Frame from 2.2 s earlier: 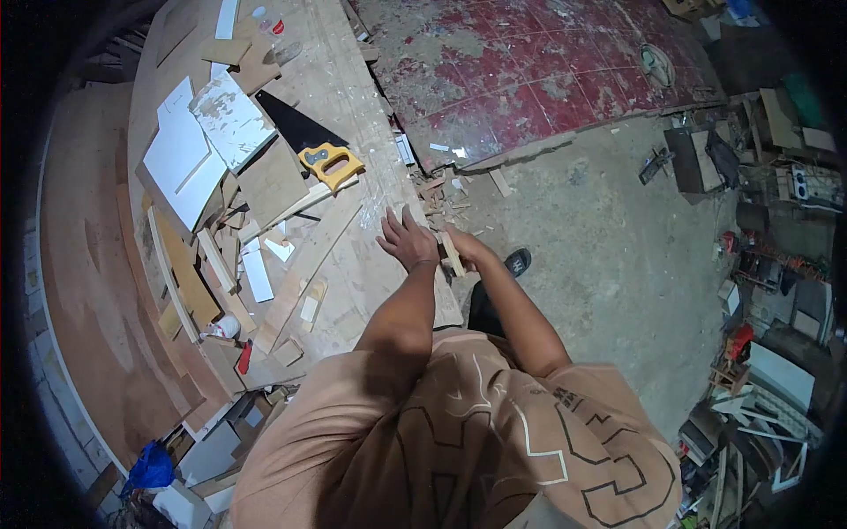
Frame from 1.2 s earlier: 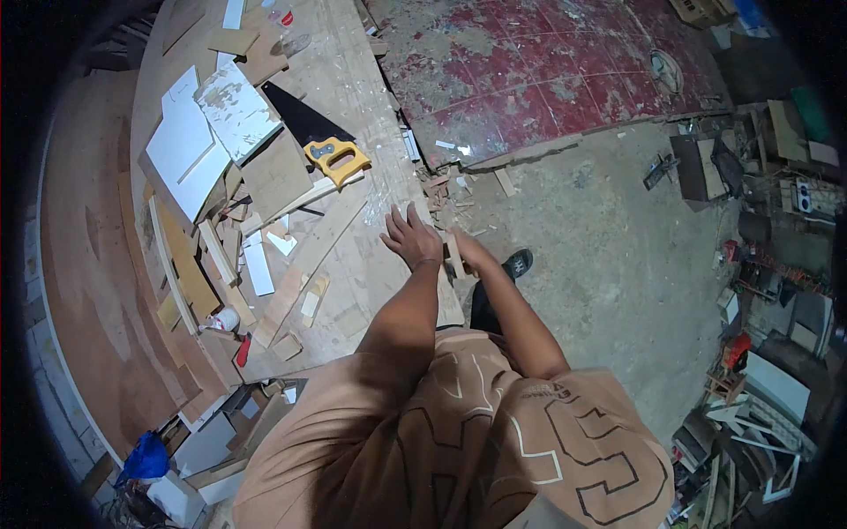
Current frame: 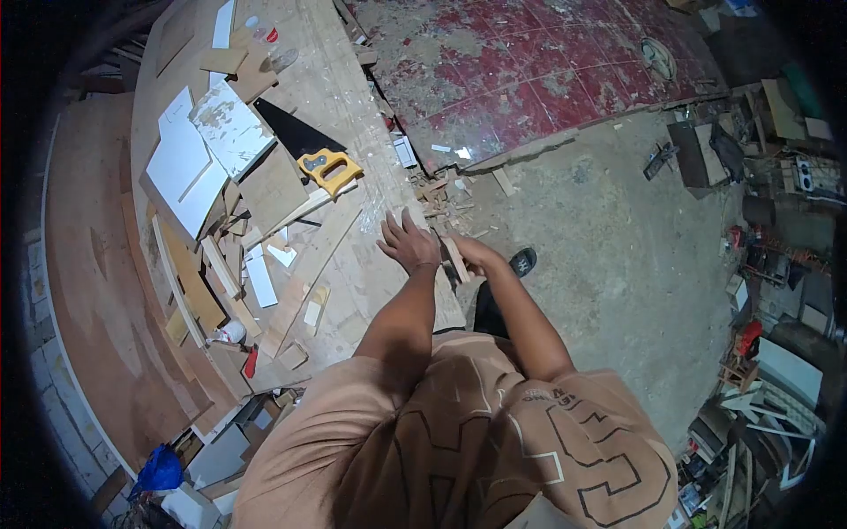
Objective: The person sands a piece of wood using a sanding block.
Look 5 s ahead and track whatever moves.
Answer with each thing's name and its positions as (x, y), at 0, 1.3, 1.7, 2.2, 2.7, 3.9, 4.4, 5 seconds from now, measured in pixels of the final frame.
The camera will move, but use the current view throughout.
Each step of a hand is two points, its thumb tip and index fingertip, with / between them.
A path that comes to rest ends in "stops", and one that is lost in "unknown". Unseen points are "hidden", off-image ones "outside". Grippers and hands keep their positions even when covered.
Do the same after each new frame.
wooden sanding block with dark sandpaper: (454, 259) (522, 273) (523, 273) (511, 282) (510, 279) (478, 295) (463, 284) (480, 294)
left hand: (419, 230)/(403, 210) (439, 281)/(437, 271) (438, 278)/(440, 268) (422, 276)/(430, 254) (436, 283)/(437, 254) (425, 230)/(401, 212) (417, 237)/(385, 225) (442, 239)/(433, 227)
right hand: (443, 232)/(442, 256) (535, 262)/(514, 270) (535, 263)/(515, 271) (524, 271)/(506, 279) (522, 266)/(503, 277) (474, 274)/(469, 288) (453, 254)/(448, 274) (465, 267)/(466, 286)

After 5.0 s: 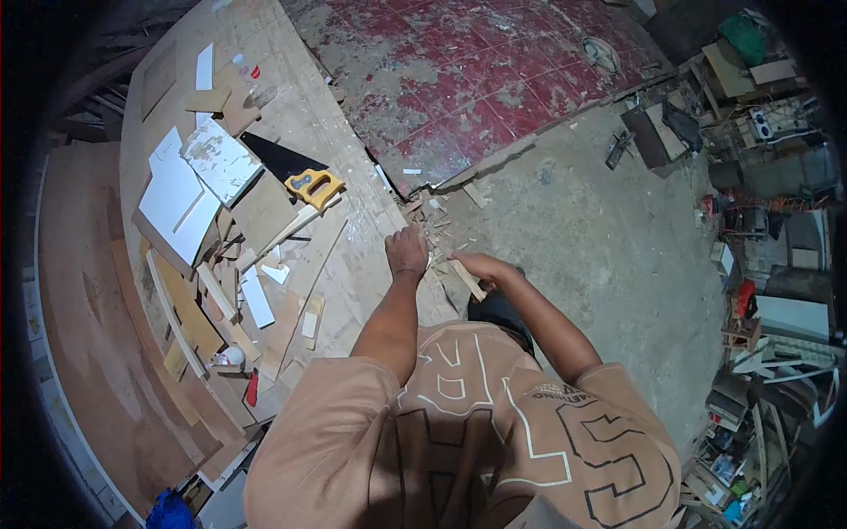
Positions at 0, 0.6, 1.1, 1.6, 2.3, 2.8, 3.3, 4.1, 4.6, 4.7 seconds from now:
wooden sanding block with dark sandpaper: (466, 278) (463, 279) (454, 271) (445, 268) (445, 268) (448, 268) (451, 276) (446, 263) stops
left hand: (423, 237)/(414, 228) (420, 240)/(408, 226) (412, 239)/(395, 220) stops
right hand: (448, 253)/(452, 274) (446, 253)/(450, 277) (431, 252)/(441, 269) (435, 243)/(430, 263) (447, 247)/(435, 270) (454, 243)/(440, 266) (440, 246)/(438, 272) (426, 237)/(429, 263) (434, 238)/(435, 264) (440, 241)/(438, 268)

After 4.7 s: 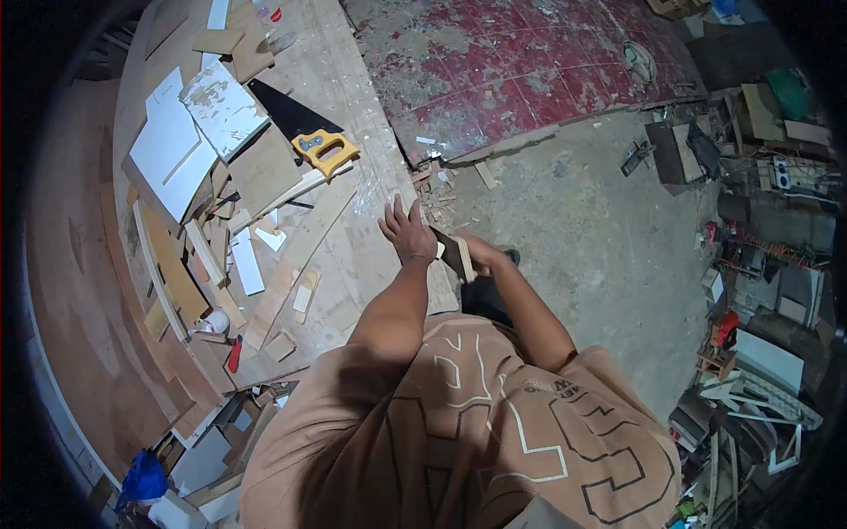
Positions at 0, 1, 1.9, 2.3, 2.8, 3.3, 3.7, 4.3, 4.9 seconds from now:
wooden sanding block with dark sandpaper: (455, 255) (448, 245) (470, 271) (482, 280) (475, 272) (460, 258) (474, 274) (455, 253) (457, 242)
right hand: (454, 230)/(446, 256) (455, 223)/(441, 240) (459, 240)/(465, 272) (453, 256)/(463, 271) (456, 245)/(458, 263) (446, 225)/(446, 250) (447, 249)/(457, 264) (440, 231)/(445, 256) (467, 216)/(444, 229)

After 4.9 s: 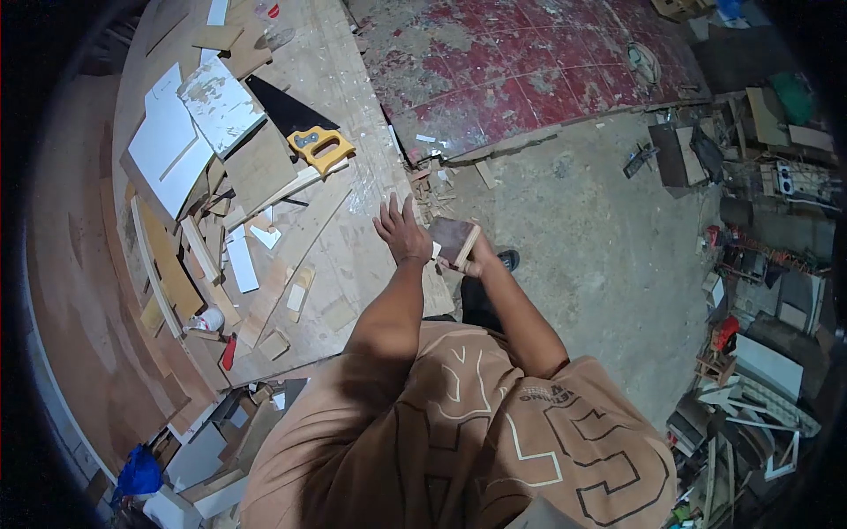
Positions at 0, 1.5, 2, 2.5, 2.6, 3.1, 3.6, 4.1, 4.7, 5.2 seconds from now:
wooden sanding block with dark sandpaper: (454, 242) (455, 268) (463, 255) (454, 266) (448, 262) (450, 256) (495, 247) (535, 267) (528, 259) (513, 258)
small pale wood piece: (435, 250) (435, 250) (435, 250) (435, 249) (435, 249) hidden hidden hidden (441, 251) (415, 257)
right hand: (465, 216)/(441, 229) (445, 237)/(442, 262) (440, 230)/(446, 247) (458, 239)/(444, 263) (455, 237)/(445, 261) (462, 233)/(445, 248) (510, 234)/(491, 240) (555, 261)/(533, 260) (546, 251)/(523, 253) (533, 247)/(510, 253)

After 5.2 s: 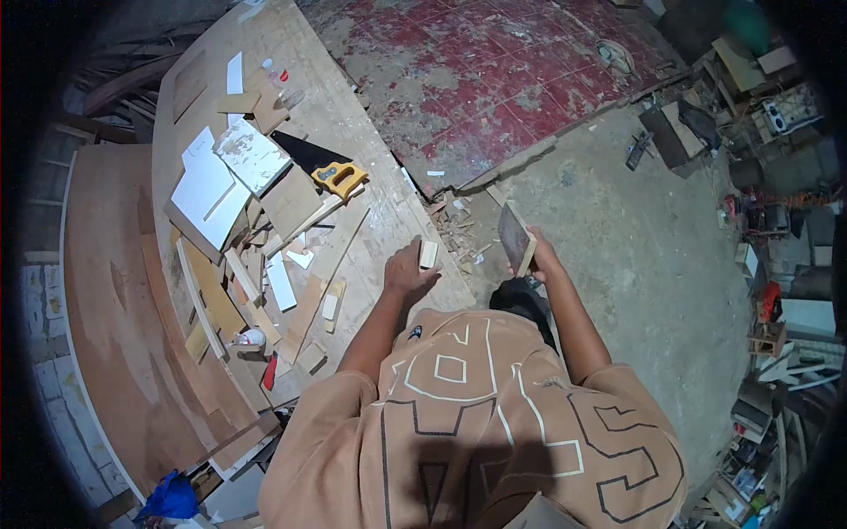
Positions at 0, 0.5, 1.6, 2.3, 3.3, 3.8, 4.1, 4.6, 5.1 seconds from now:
wooden sanding block with dark sandpaper: (516, 239) (497, 244) (479, 248) (471, 252) (467, 252) (463, 248) (458, 249) (467, 249) (470, 241)
small pale wood piece: (429, 254) (439, 259) (445, 259) (443, 255) hidden hidden hidden hidden (446, 245)
left hand: (436, 271)/(414, 240) (443, 276)/(434, 249) (448, 276)/(442, 246) (423, 229)/(396, 222) (426, 234)/(400, 221) stops
right hand: (530, 224)/(514, 237) (506, 226)/(493, 241) (484, 229)/(476, 249) (473, 230)/(469, 252) (445, 227)/(453, 250) (438, 228)/(453, 247) (437, 227)/(447, 248) (442, 230)/(457, 250) (441, 229)/(459, 246)

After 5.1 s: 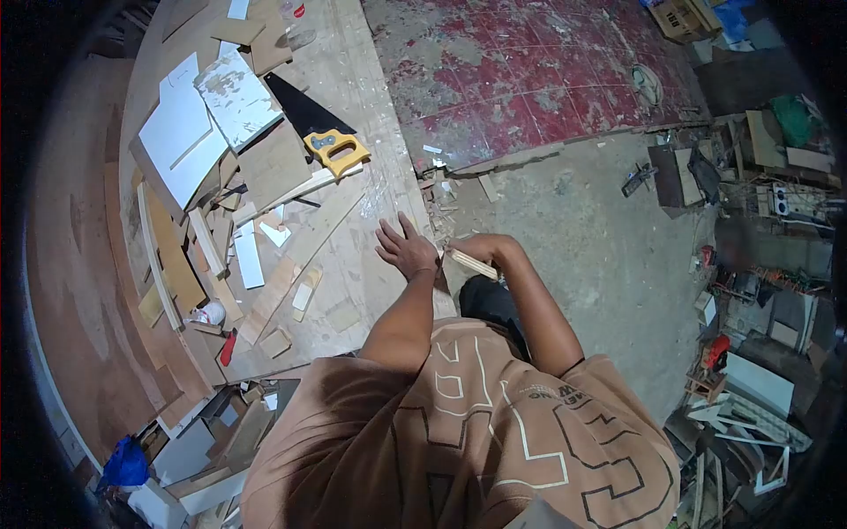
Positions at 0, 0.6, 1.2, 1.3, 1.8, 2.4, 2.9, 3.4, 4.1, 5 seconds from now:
wooden sanding block with dark sandpaper: (472, 263) (462, 266) (446, 259) (448, 252) (448, 250) (464, 274) (461, 270) (459, 262) (476, 265) (452, 259)
small pale wood piece: (441, 253) (440, 261) (439, 270) (438, 271) (438, 271) (438, 271) (437, 270) hidden hidden hidden
right hand: (445, 246)/(457, 263) (437, 245)/(448, 263) (447, 231)/(438, 251) (455, 226)/(440, 245) (452, 227)/(439, 249) (460, 250)/(460, 273) (457, 244)/(454, 265) (437, 242)/(448, 258) (448, 245)/(458, 259) (450, 229)/(441, 252)

